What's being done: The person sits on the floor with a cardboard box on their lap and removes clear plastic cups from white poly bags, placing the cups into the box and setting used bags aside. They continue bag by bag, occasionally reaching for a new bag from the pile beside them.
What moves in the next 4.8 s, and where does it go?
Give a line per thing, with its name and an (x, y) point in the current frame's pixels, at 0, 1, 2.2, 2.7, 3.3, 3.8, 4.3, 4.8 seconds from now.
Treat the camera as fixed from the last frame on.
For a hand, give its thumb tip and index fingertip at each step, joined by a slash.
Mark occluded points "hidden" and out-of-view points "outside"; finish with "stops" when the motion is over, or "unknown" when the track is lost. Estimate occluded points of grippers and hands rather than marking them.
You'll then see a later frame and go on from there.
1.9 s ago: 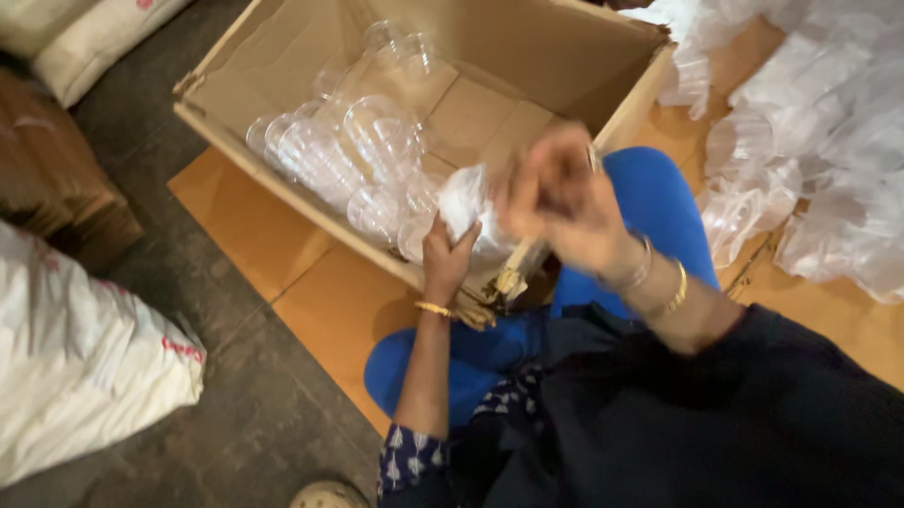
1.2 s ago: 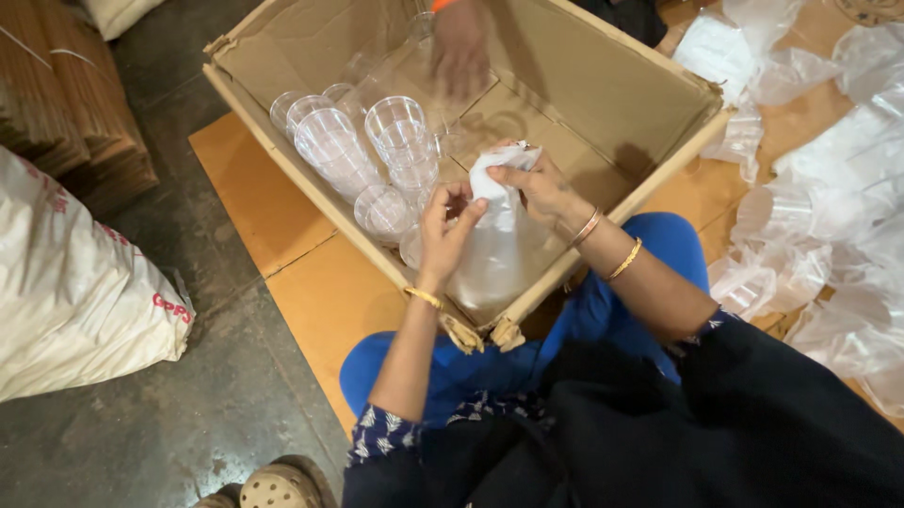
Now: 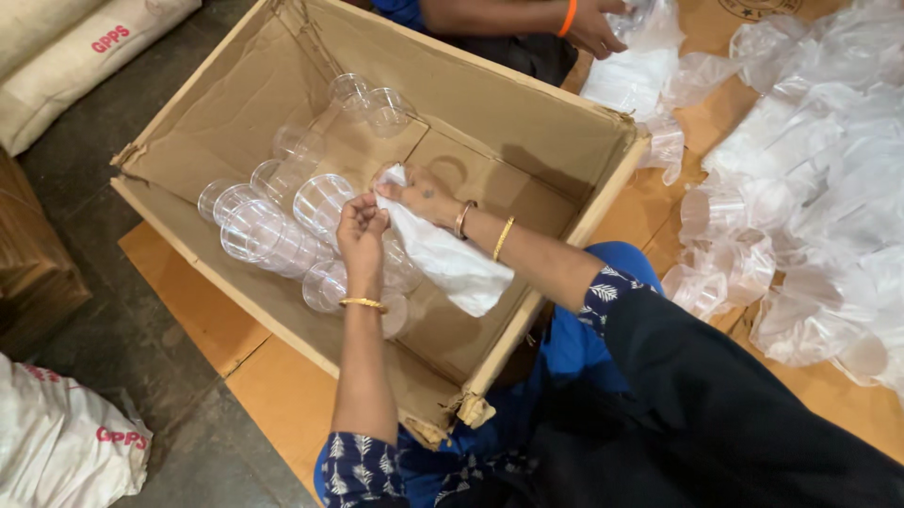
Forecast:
bunch of white poly bags: (445, 254) (414, 263) (444, 285) (464, 253) (480, 180) (433, 269) (405, 266) (432, 182)
thin translucent poly bag: hidden (455, 201) (437, 193) (397, 206) (372, 194) (365, 211) (353, 202) (335, 206)
left hand: (378, 208)/(369, 196) (361, 199)/(360, 197) (339, 197)/(345, 200) (299, 233)/(294, 231) (326, 226)/(321, 214) (323, 214)/(283, 217) (301, 203)/(284, 218) (290, 226)/(301, 207)
right hand: (371, 184)/(370, 182) (389, 197)/(391, 192) (396, 193)/(394, 190) (414, 173)/(412, 173) (360, 182)/(362, 176) (348, 212)/(348, 205) (351, 214)/(351, 210) (365, 211)/(363, 203)

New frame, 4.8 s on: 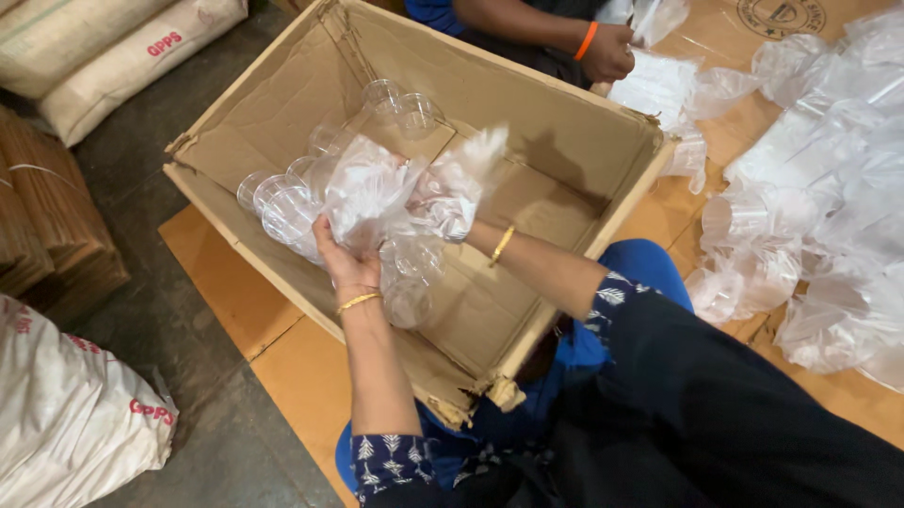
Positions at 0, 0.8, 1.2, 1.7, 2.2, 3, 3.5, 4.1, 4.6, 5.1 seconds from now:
bunch of white poly bags: (459, 176) (595, 250) (900, 319) outside (736, 291) (493, 227) (452, 206) (441, 217) (445, 163) (483, 222)
clear plastic cup: (360, 205) (549, 425) (733, 274) hidden hidden hidden hidden hidden hidden hidden
thin translucent poly bag: (367, 195) (545, 379) (742, 266) hidden hidden hidden hidden hidden hidden hidden
left hand: (325, 210)/(335, 195) (526, 396)/(529, 340) (489, 344)/(490, 328) (496, 339)/(498, 327) (474, 330)/(476, 319) (429, 207)/(418, 192) (387, 197)/(393, 204) (385, 210)/(389, 216) (385, 211)/(382, 206) (340, 234)/(345, 235)
right hand: (395, 201)/(392, 195) (523, 294)/(511, 293) (819, 223)/(809, 228) outside (742, 258)/(748, 219) (439, 201)/(431, 185) (410, 183)/(412, 176) (402, 185)/(409, 178) (404, 183)/(405, 202) (434, 203)/(434, 210)

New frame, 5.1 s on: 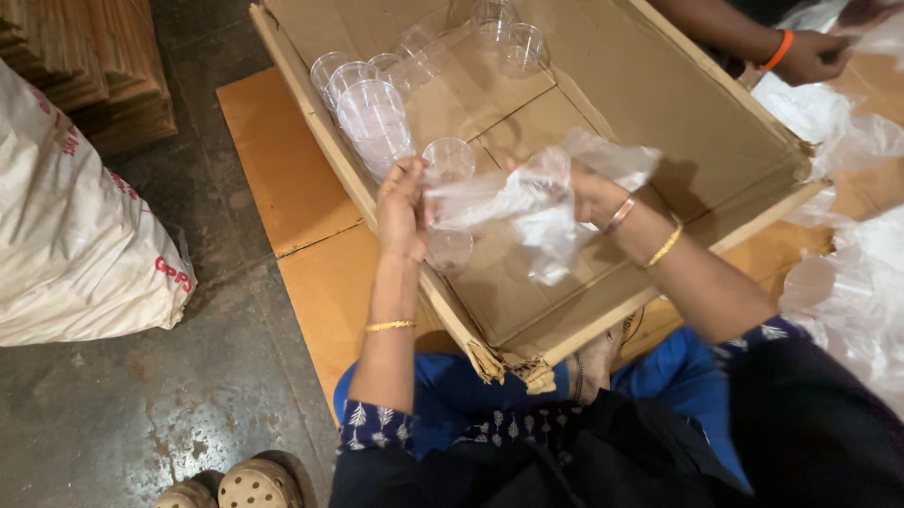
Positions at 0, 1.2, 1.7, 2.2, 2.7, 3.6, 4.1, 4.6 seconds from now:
bunch of white poly bags: (572, 205) (507, 154) (501, 212) (452, 218) (460, 221) (464, 165) (611, 182) (756, 325)
clear plastic cup: (373, 114) (368, 84) (402, 127) (397, 135) (393, 126) (401, 87) (451, 174) (597, 421)
thin translucent poly bag: (487, 195) (433, 140) (417, 122) (409, 122) (401, 111) (409, 64) (463, 160) (616, 420)
left hand: (421, 166)/(425, 168) (368, 101)/(347, 89) (372, 120)/(361, 113) (355, 107)/(343, 110) (359, 108)/(354, 118) (356, 81)/(357, 66) (409, 186)/(438, 141) (597, 398)/(637, 369)
right hand: (526, 166)/(523, 173) (412, 126)/(413, 95) (446, 108)/(448, 118) (423, 126)/(419, 125) (414, 127)/(412, 133) (440, 85)/(439, 78) (528, 182)/(524, 160) (679, 299)/(676, 294)

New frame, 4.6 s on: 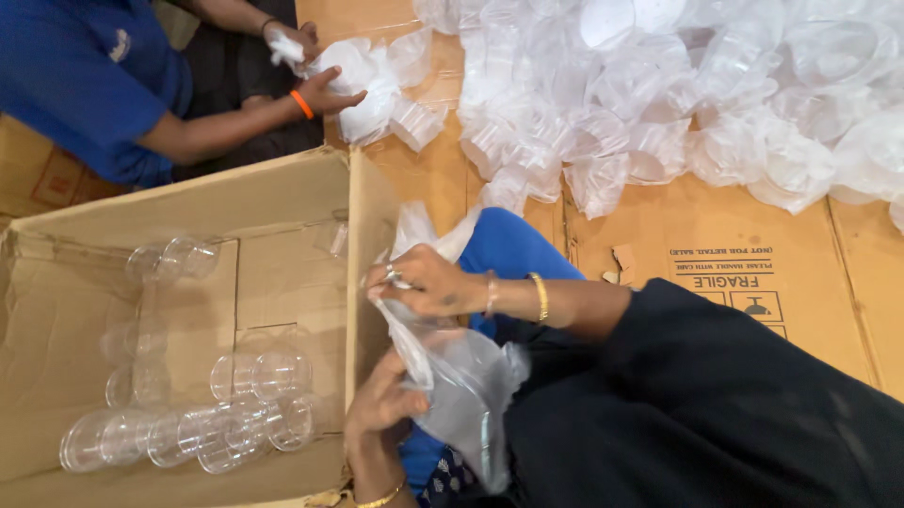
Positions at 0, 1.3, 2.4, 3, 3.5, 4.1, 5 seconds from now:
bunch of white poly bags: (431, 240) (357, 346) (363, 350) (391, 347) (378, 344) (381, 286) (391, 338)
left hand: (425, 398)/(440, 335) (338, 408)/(312, 394) (317, 392)/(318, 389) (339, 373)/(297, 371) (335, 358)/(314, 358) (367, 362)/(298, 358) (303, 462)/(278, 458)
right hand: (380, 288)/(375, 288) (342, 376)/(311, 339) (344, 319)/(344, 298) (327, 333)/(331, 320) (336, 327)/(338, 324) (330, 274)/(332, 273) (342, 360)/(356, 331)

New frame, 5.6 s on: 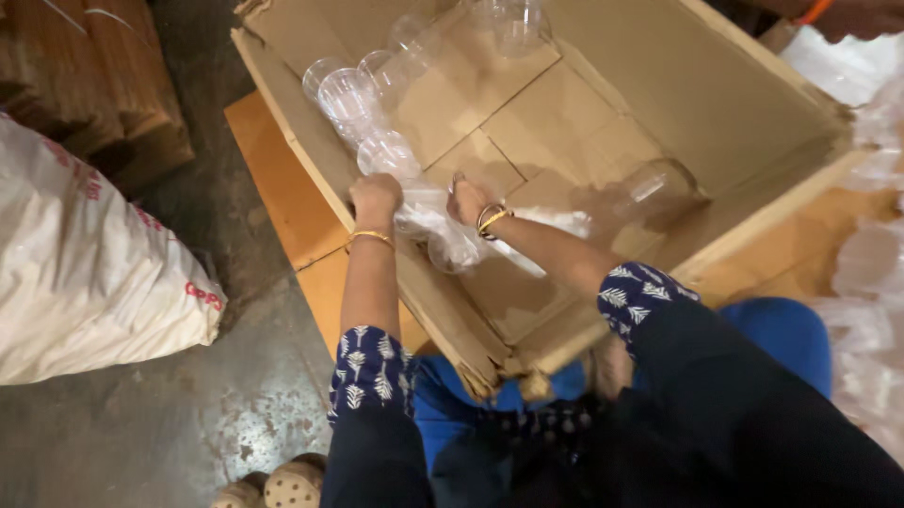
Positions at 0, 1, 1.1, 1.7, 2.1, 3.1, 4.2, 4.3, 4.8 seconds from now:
bunch of white poly bags: (523, 237) (486, 223) (495, 239) (692, 234) (812, 303) (849, 326) outside outside outside
clear plastic cup: (417, 205) (431, 153) (430, 165) (571, 365) (661, 387) hidden hidden hidden hidden
clear plastic cup: (646, 189) (646, 189) (646, 189) (646, 189) (646, 189) (639, 186) (807, 372) (809, 408) (848, 439)
thin translucent poly bag: (427, 212) (450, 183) (450, 202) (567, 347) (658, 372) hidden hidden hidden hidden
left hand: (391, 179)/(387, 179) (422, 185)/(395, 141) (426, 204)/(389, 150) (525, 374)/(540, 305) (611, 407)/(638, 349) (606, 202)/(648, 163) (776, 412)/(833, 401) (770, 444)/(821, 428) (839, 473)/(857, 462)
right hand: (447, 194)/(450, 190) (484, 129)/(467, 131) (497, 145)/(476, 145) (557, 244)/(544, 235) (681, 315)/(677, 294) outside outside outside outside

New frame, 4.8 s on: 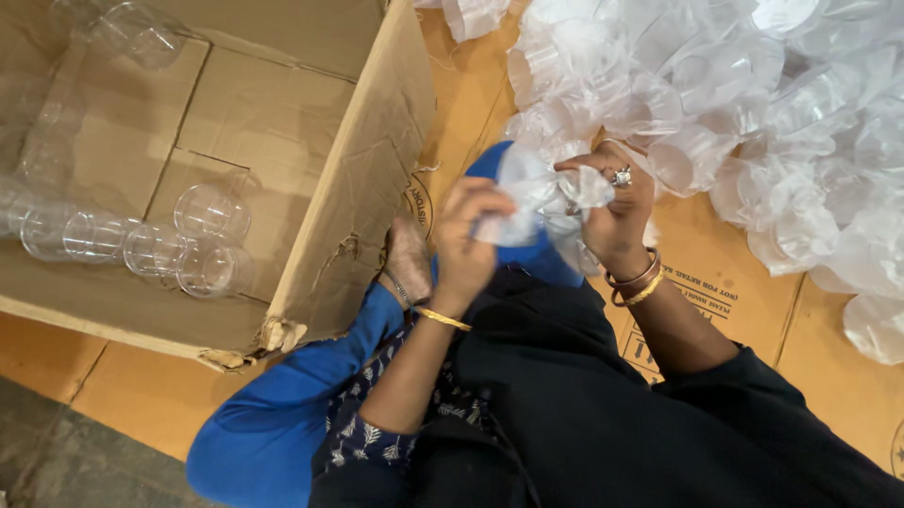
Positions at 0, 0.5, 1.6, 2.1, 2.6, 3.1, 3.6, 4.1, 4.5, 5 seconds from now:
bunch of white poly bags: (551, 205) (565, 249) (550, 206) (554, 226) (562, 238) (637, 316) (571, 282) (570, 310) (614, 138) (460, 167)
clear plastic cup: (523, 190) (524, 187) (524, 187) (524, 187) (524, 187) (524, 187) (532, 187) (515, 279) (566, 130) hidden
thin translucent poly bag: hidden hidden hidden hidden hidden (557, 297) (535, 213) (520, 269) (578, 129) hidden
left hand: (501, 212)/(503, 195) (523, 211)/(518, 182) (526, 224)/(510, 217) (512, 221)/(508, 204) (555, 266)/(541, 246) (523, 285)/(524, 278) (509, 197)/(488, 171) (500, 244)/(520, 241) (506, 207)/(494, 164) (462, 225)/(404, 158)
right hand: (575, 185)/(567, 169) (553, 200)/(561, 174) (547, 213)/(564, 195) (546, 209)/(565, 190) (569, 194)/(565, 204) (598, 267)/(616, 269) (567, 198)/(559, 199) (531, 176)/(526, 191) (635, 83)/(622, 65) (436, 136)/(425, 126)

